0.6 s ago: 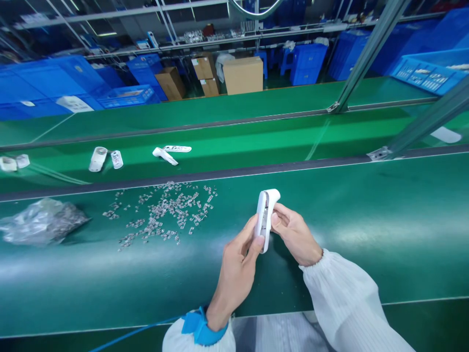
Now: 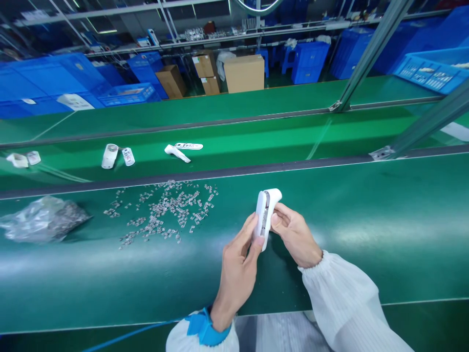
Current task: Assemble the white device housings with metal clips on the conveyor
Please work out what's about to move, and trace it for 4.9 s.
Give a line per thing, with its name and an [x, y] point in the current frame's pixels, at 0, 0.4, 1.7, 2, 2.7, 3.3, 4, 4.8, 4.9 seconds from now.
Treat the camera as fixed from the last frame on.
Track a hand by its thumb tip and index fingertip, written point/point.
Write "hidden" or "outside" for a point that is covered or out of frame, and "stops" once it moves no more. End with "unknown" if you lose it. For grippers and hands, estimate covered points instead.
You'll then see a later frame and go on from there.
white device housing: [266, 218] [263, 214] [266, 203] [280, 129] [310, 122] stops
white device housing with cover: [182, 151] [182, 151] [182, 151] [219, 142] [233, 135] [277, 209] [284, 215] [275, 207] [276, 206]
left hand: [261, 237]/[258, 214] [267, 231]/[257, 206] [270, 226]/[265, 229] [225, 148]/[223, 149] [233, 141]/[231, 140] [268, 230]/[264, 217] [265, 229]/[261, 212] [269, 233]/[263, 211] [269, 235]/[263, 212]
right hand: [271, 213]/[262, 203] [275, 203]/[261, 199] [271, 195]/[263, 209] [279, 153]/[281, 143] [290, 154]/[289, 143] [280, 191]/[273, 191] [275, 197]/[274, 217] [275, 206]/[265, 197] [276, 207]/[264, 197]

